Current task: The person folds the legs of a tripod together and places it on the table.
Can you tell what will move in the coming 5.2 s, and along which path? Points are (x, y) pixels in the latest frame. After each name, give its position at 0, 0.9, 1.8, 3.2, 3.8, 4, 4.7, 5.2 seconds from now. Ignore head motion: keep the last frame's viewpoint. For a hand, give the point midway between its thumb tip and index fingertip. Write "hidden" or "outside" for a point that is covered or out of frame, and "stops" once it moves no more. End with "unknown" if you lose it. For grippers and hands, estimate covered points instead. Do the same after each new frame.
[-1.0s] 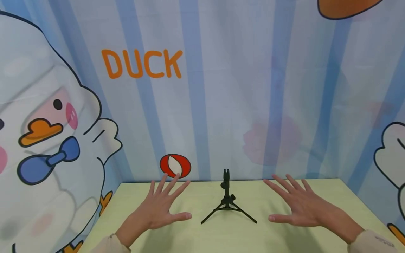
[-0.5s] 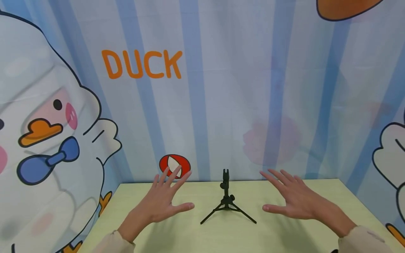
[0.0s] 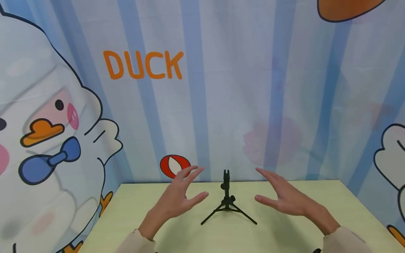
left hand: (206, 176) (225, 172) stops
right hand: (251, 178) (238, 193) (234, 203) (234, 200) (234, 201) (233, 201) (233, 203) (232, 200)

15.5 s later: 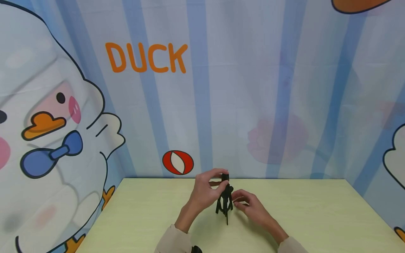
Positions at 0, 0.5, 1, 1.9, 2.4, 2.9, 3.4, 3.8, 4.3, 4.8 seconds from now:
small black tripod: (225, 195) (225, 194) (224, 195) (224, 196) (224, 196) (224, 196) (224, 196) (223, 196) (220, 193) (222, 188)
left hand: (226, 174) (226, 173) (225, 175) (225, 174) (225, 174) (227, 174) (227, 174) (225, 173) (214, 172) (204, 173)
right hand: (229, 195) (227, 200) (227, 204) (226, 205) (226, 204) (226, 205) (221, 204) (219, 203) (223, 202) (234, 192)

